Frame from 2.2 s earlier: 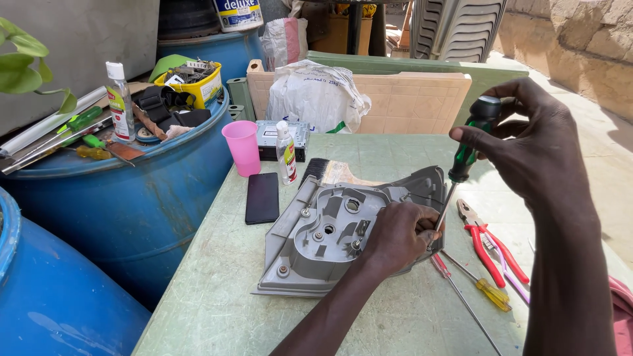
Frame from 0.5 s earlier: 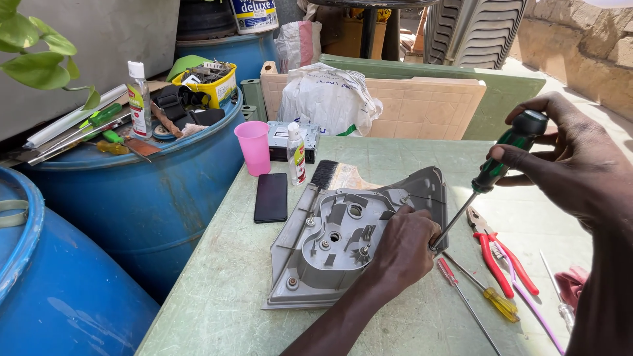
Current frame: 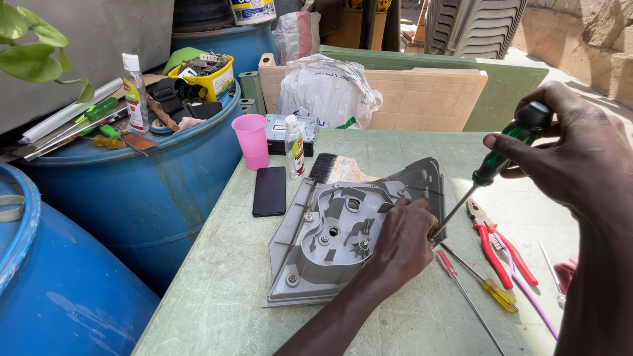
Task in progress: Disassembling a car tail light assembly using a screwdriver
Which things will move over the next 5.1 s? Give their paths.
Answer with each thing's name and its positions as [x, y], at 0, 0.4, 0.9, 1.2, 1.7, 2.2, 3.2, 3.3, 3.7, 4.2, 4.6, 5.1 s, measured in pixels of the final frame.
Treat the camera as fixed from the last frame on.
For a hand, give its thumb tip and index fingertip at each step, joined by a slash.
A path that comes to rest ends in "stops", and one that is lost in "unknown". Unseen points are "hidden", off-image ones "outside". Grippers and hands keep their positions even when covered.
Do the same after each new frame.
green and black screwdriver: [493, 166] [494, 167] [517, 141] [492, 131] [456, 146] [442, 143] [434, 137] [434, 137] [433, 134] [424, 136] [422, 138] [420, 143]
left hand: [418, 244]/[428, 243] [418, 243]/[431, 238] [423, 215]/[425, 193] [392, 200]/[392, 194] [384, 219]/[405, 203] [395, 210]/[406, 203] [404, 199]/[405, 206] [412, 198]/[407, 201] [410, 198]/[405, 206] [408, 199]/[404, 207] [403, 201]/[404, 209] [402, 204]/[407, 209]
right hand: [483, 140]/[516, 123] [487, 133]/[524, 127] [535, 104]/[566, 80] [505, 99]/[551, 73] [459, 124]/[488, 97] [439, 122]/[462, 81] [416, 126]/[436, 101] [406, 129]/[444, 101] [406, 138]/[435, 115] [411, 136]/[417, 93] [415, 143]/[412, 103] [422, 135]/[414, 101]

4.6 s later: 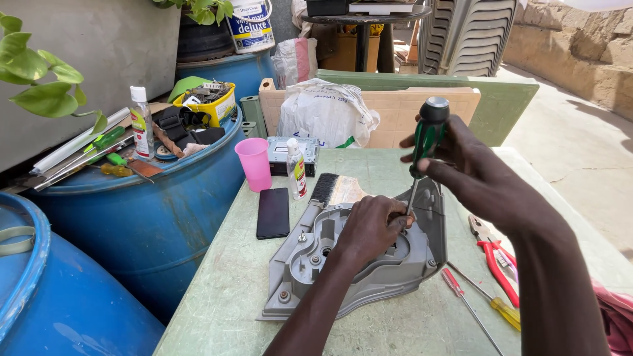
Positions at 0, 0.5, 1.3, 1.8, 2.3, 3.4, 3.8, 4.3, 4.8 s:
green and black screwdriver: [421, 158] [420, 163] [429, 166] [425, 162] [423, 162] [417, 162] [421, 147] [305, 183] [310, 184]
left hand: [406, 218]/[408, 226] [406, 222]/[411, 227] [406, 223]/[408, 229] [407, 222]/[410, 229] [410, 222]/[417, 224] [408, 221]/[414, 224] [402, 216]/[408, 195] [309, 249]/[317, 233] [310, 245]/[321, 232]
right hand: [415, 163]/[410, 125] [421, 156]/[411, 124] [418, 141]/[428, 99] [433, 140]/[428, 101] [421, 142]/[426, 104] [407, 141]/[425, 102] [418, 123]/[447, 72] [298, 157]/[309, 109] [303, 158]/[311, 109]

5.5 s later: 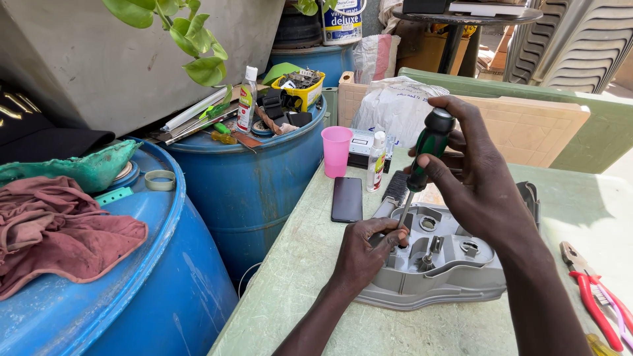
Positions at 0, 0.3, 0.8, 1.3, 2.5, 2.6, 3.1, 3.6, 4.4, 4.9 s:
green and black screwdriver: [420, 172] [421, 172] [422, 170] [402, 173] [409, 170] [403, 168] [409, 168] [409, 170] [411, 171] [406, 168]
right hand: [419, 157]/[434, 105] [399, 165]/[432, 131] [406, 171]/[418, 122] [383, 177]/[388, 158] [390, 169]/[408, 146] [382, 171]/[409, 154] [387, 166]/[419, 149] [387, 164]/[415, 148] [404, 163]/[399, 124] [396, 163]/[415, 107]

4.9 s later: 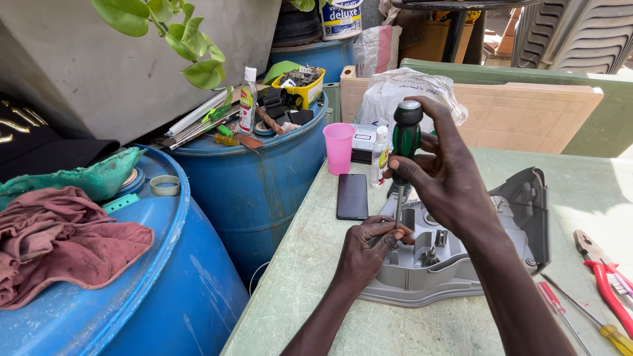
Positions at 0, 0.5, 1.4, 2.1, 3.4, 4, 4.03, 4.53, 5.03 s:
green and black screwdriver: [403, 164] [411, 158] [399, 170] [396, 169] [392, 169] [394, 176] [395, 175] [551, 160] [583, 210]
gray car tail light assembly: [447, 243] [449, 244] [449, 242] [448, 243] [446, 246] [443, 246] [443, 246] [447, 249] [441, 256]
left hand: [403, 231]/[414, 235] [404, 232]/[414, 235] [407, 232]/[414, 234] [404, 230]/[414, 233] [403, 231]/[413, 236] [401, 234]/[410, 238] [401, 234]/[411, 238] [390, 226]/[397, 196] [382, 226]/[391, 209]
right hand: [392, 160]/[409, 102] [387, 156]/[420, 98] [385, 97]/[390, 129] [383, 97]/[375, 125] [371, 100]/[372, 128] [375, 101]/[386, 129] [376, 100]/[386, 129] [626, 56]/[605, 93] outside

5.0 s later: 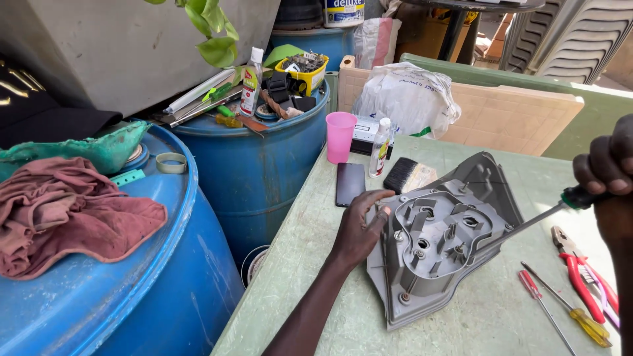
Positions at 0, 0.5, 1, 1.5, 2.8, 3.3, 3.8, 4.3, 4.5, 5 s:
green and black screwdriver: [576, 198] [533, 254] [540, 262] [533, 271] [532, 288] [517, 274] [518, 283] [510, 265] [501, 266] [500, 266]
gray car tail light assembly: [440, 237] [443, 239] [433, 232] [429, 235] [434, 246] [429, 242] [428, 242] [425, 242] [422, 241] [421, 240]
left hand: [387, 208]/[395, 193] [425, 228]/[428, 210] [474, 300]/[491, 297] [475, 300]/[493, 294] [488, 305]/[494, 307] [491, 306]/[489, 297] [488, 313]/[484, 306] [484, 309]/[482, 303] [480, 304]/[483, 308] [479, 309]/[476, 304]
right hand: outside [599, 160]/[562, 188] [609, 178]/[568, 199] [588, 196]/[557, 216] [581, 202]/[538, 222] [549, 201]/[519, 202] [518, 240]/[525, 231] [491, 204]/[588, 232] [509, 233]/[508, 215] [517, 232]/[536, 214]

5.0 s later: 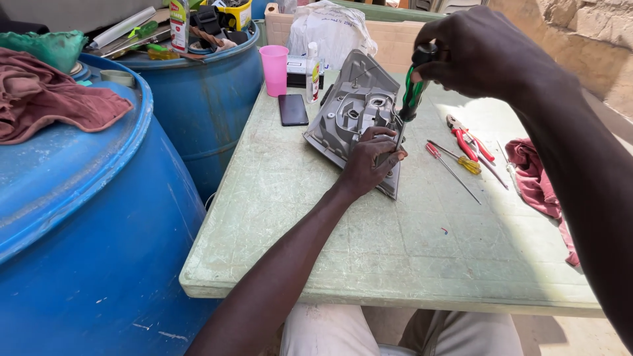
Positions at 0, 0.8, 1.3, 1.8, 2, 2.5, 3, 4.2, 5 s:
green and black screwdriver: [409, 105] [416, 105] [424, 103] [426, 112] [427, 114] [421, 113] [419, 118] [423, 121] [415, 128]
right hand: [415, 74]/[425, 62] [415, 65]/[407, 66] [422, 76]/[407, 73] [419, 86]/[410, 72] [420, 87]/[418, 71] [419, 46]/[423, 80] [416, 41]/[417, 82] [447, 35]/[430, 86] [439, 31]/[432, 75]

